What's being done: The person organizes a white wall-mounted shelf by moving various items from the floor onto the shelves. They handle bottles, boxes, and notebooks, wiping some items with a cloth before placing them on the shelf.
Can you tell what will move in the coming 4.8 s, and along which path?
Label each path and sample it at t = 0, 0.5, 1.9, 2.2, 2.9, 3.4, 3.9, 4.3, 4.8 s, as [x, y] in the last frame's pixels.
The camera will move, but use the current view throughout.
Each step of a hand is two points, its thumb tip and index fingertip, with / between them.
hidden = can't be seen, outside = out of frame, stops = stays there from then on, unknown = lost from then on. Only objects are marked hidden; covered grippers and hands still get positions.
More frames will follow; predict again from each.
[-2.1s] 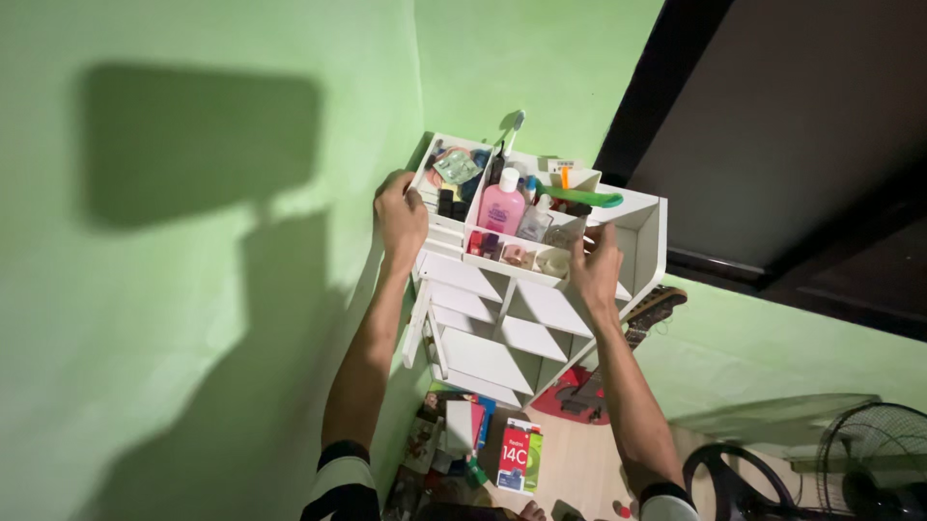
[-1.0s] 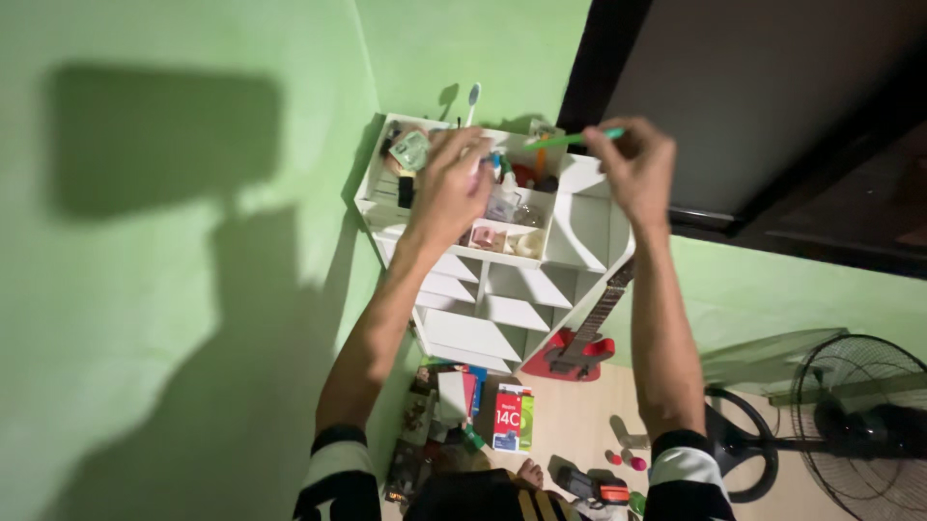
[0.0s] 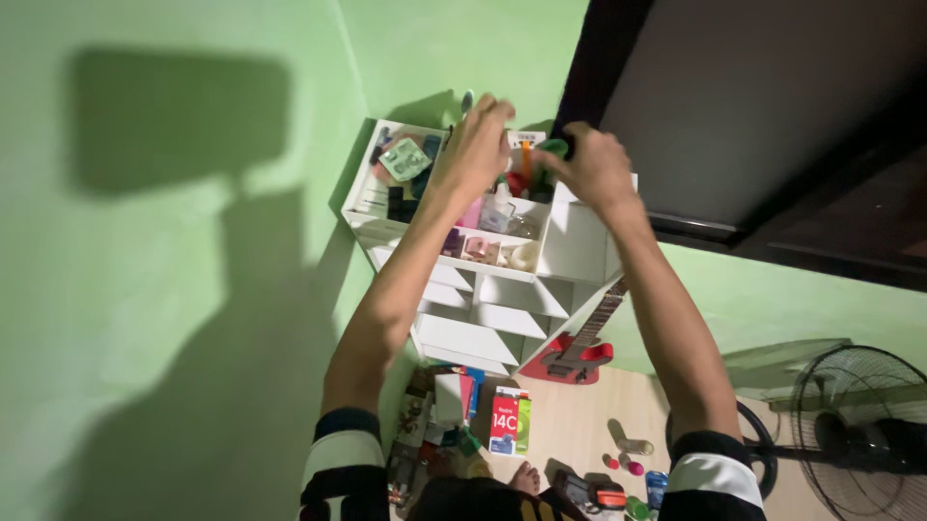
pink bottle with white cap: [471, 211] [471, 211] [471, 211] [469, 208] [466, 199] [450, 188] [391, 106] [322, 98] [327, 103]
silver blister pack: [404, 159] [404, 159] [404, 159] [404, 159] [404, 159] [404, 159] [404, 159] [395, 144] [432, 150]
left hand: [498, 137]/[510, 114] [498, 201]/[512, 191] [521, 175]/[526, 173] [527, 199]/[527, 195] [465, 180]/[482, 159] [450, 175]/[469, 149] [400, 87]/[410, 41] [344, 82]/[339, 28] [348, 79]/[354, 33]
right hand: [534, 157]/[567, 132] [571, 142]/[570, 127] [572, 164]/[574, 151] [543, 228]/[537, 232] [524, 202]/[515, 173] [502, 197]/[504, 179] [499, 185]/[506, 160] [401, 161]/[410, 138] [460, 136]/[462, 100]

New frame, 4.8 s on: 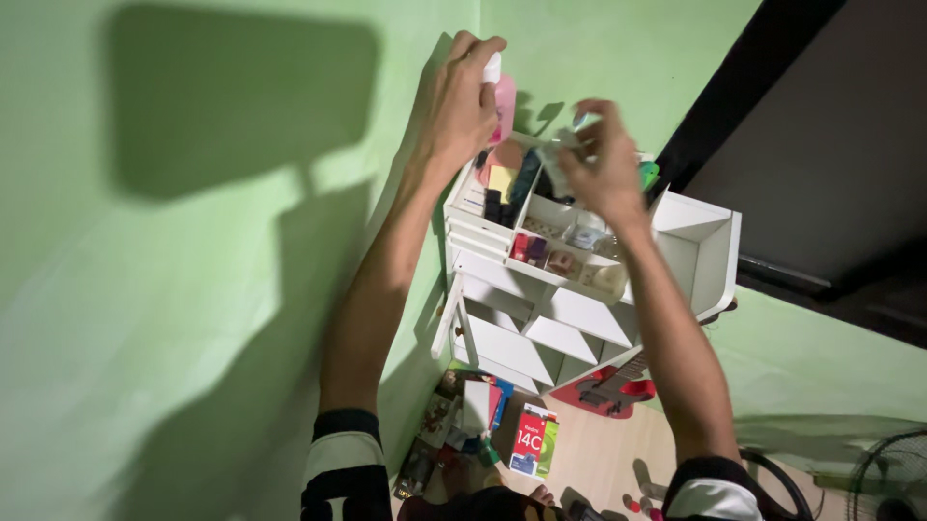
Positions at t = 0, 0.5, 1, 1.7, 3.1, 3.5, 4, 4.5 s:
pink bottle with white cap: [500, 104] [530, 133] [509, 130] [521, 131] [520, 142] [509, 102] [517, 102] [514, 146]
silver blister pack: [559, 162] [654, 204] [639, 274] [615, 356] [582, 492] stops
left hand: [482, 84]/[501, 44] [516, 114]/[545, 72] [516, 118]/[508, 47] [524, 141]/[513, 49] [516, 137]/[513, 105] [496, 107]/[493, 65] [505, 112]/[501, 71] [504, 141]/[504, 113]
right hand: [568, 153]/[578, 120] [671, 193]/[661, 167] [635, 295]/[637, 302] [614, 357]/[610, 350] [547, 161]/[554, 124] [510, 198]/[513, 177] [511, 171]/[518, 166] [525, 153]/[548, 117]

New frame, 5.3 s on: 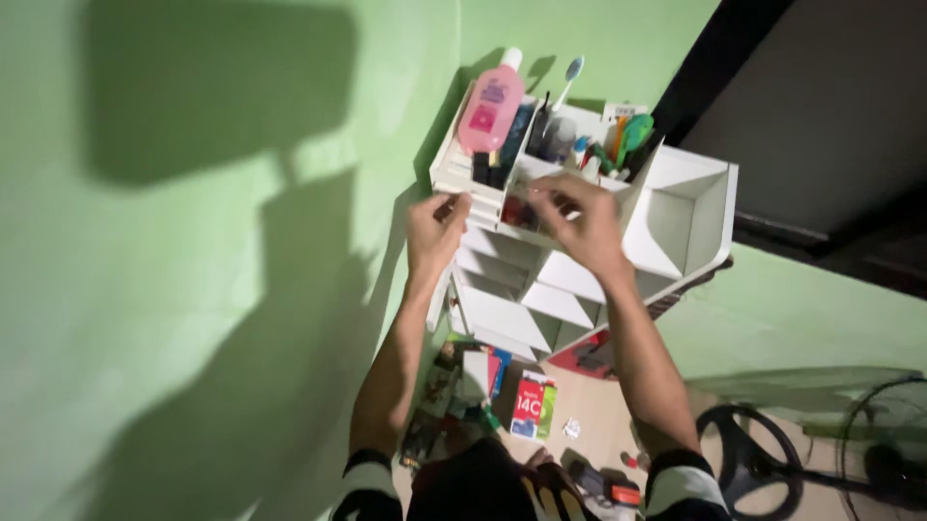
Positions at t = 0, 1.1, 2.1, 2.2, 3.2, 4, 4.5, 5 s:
pink bottle with white cap: [491, 107] [491, 107] [491, 107] [491, 107] [491, 107] [543, 42] [687, 72] [734, 169]
left hand: [467, 192]/[465, 194] [483, 195]/[489, 201] [562, 230]/[550, 224] [571, 230]/[555, 226] [590, 216]/[572, 219] [550, 71]/[523, 30] [674, 126]/[657, 41] [717, 173]/[728, 128]
right hand: [534, 196]/[533, 183] [500, 192]/[520, 177] [656, 217]/[676, 187] [663, 217]/[681, 183] [661, 226]/[684, 192] [671, 260]/[675, 231] [730, 215]/[740, 187] [738, 175]/[739, 146]

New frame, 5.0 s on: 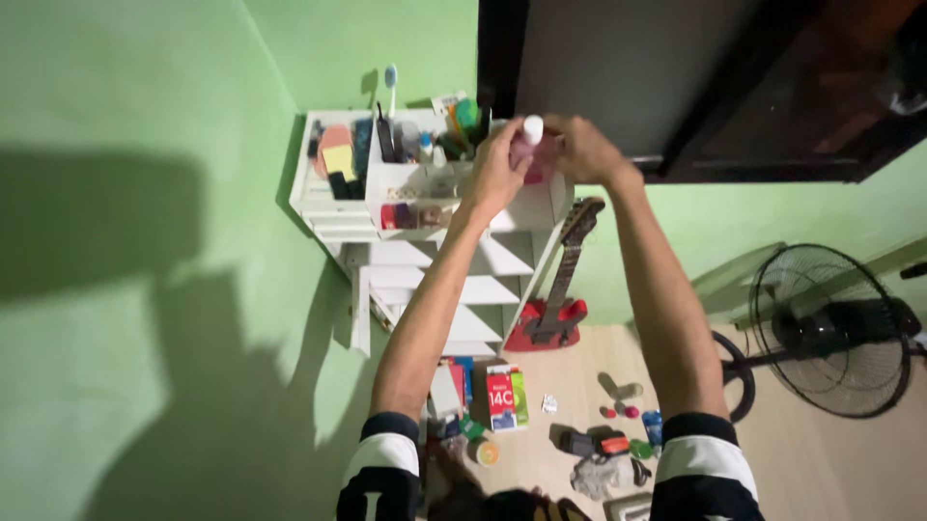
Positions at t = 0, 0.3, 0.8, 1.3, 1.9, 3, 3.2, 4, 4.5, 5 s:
pink bottle with white cap: [533, 152] [551, 146] [542, 154] [505, 184] stops
air freshener can with cream cap: [627, 391] [627, 391] [627, 391] [627, 391] [627, 391] [637, 424] [645, 413] [616, 395] [616, 381] [631, 381]
white bottle with magenta cap: [629, 411] [629, 411] [629, 411] [629, 411] [629, 411] [629, 411] [629, 411] [635, 459] [647, 410] [686, 418]
left hand: [529, 158]/[520, 118] [539, 149]/[544, 116] [530, 158]/[547, 128] [634, 221]/[647, 207] [665, 353]/[671, 341] [611, 384]/[615, 376] [631, 421]/[636, 391] [617, 416]/[614, 396] [619, 406]/[614, 377] [627, 410]/[634, 377]
right hand: [541, 156]/[532, 131] [555, 146]/[557, 119] [560, 157]/[573, 109] [653, 222]/[668, 178] [723, 391]/[735, 360] [635, 429]/[640, 410] [648, 421]/[650, 401] [623, 462]/[623, 444] [649, 417]/[657, 402] [707, 407]/[678, 390]

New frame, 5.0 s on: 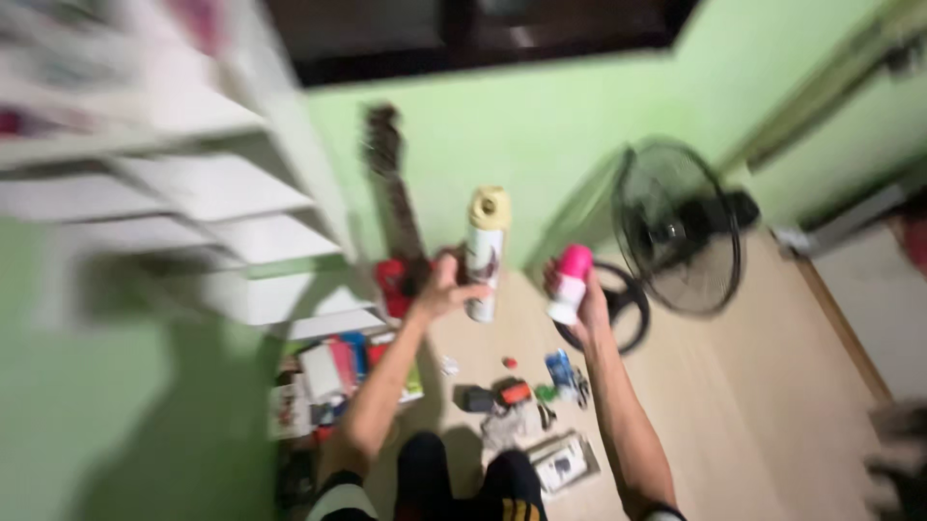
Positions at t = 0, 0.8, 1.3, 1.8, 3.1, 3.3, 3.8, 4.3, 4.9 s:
air freshener can with cream cap: [485, 253] [173, 117] [205, 55] [219, 42] [221, 60] [229, 95] stops
white bottle with magenta cap: [569, 284] [248, 132] [212, 46] [246, 68] [261, 97] stops
left hand: [490, 292]/[494, 250] [193, 158]/[144, 115] [227, 106]/[163, 57] [238, 98]/[161, 53] [211, 128]/[156, 80] [199, 148]/[163, 102] [44, 276]/[33, 260] [207, 372]/[213, 351] [201, 408]/[189, 386]
right hand: [590, 263]/[558, 255] [241, 137]/[251, 89] [216, 75]/[204, 14] [251, 99]/[233, 37] [253, 112]/[246, 55] [251, 96]/[246, 51] [238, 140]/[208, 74] [244, 185]/[222, 151] [268, 196]/[253, 159]

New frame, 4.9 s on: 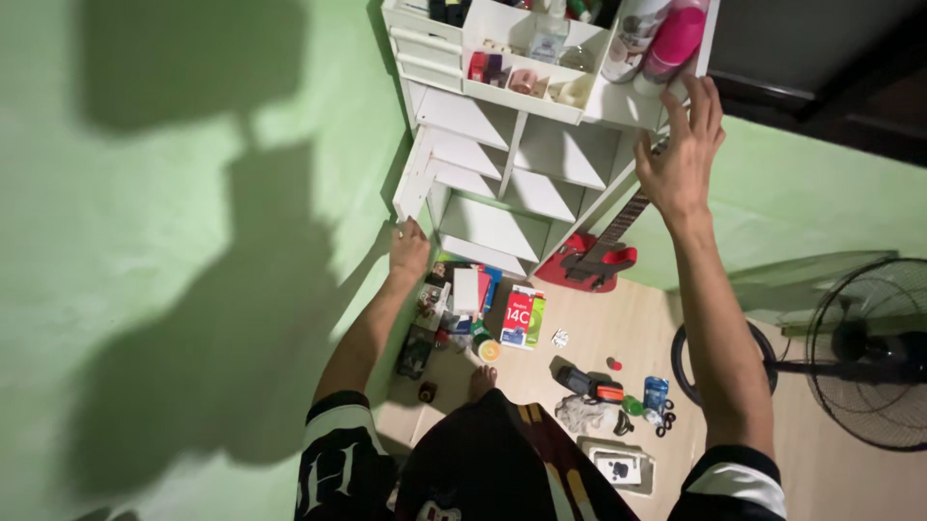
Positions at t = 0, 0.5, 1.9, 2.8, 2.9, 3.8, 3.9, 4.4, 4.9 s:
red and white Redmi 14C box: [517, 318] [517, 318] [517, 318] [480, 319] [479, 318] [464, 277] [458, 277] [450, 279] [445, 281]
off-white cloth: [588, 417] [588, 417] [588, 417] [588, 417] [557, 406] [475, 296] [470, 285] [472, 280] [473, 263]
left hand: [420, 255]/[418, 233] [435, 261]/[427, 238] [463, 261]/[463, 234] [481, 318]/[466, 292] [489, 324]/[462, 300] [452, 291]/[458, 287] [452, 289]/[458, 287] [437, 292]/[435, 278] [453, 285]/[431, 254]
right hand: [645, 136]/[665, 101] [638, 156]/[653, 110] [572, 249]/[587, 217] [530, 385]/[536, 383] [529, 391]/[535, 391] [480, 303]/[489, 287] [469, 288]/[483, 270] [464, 283]/[467, 276] [462, 276]/[474, 265]

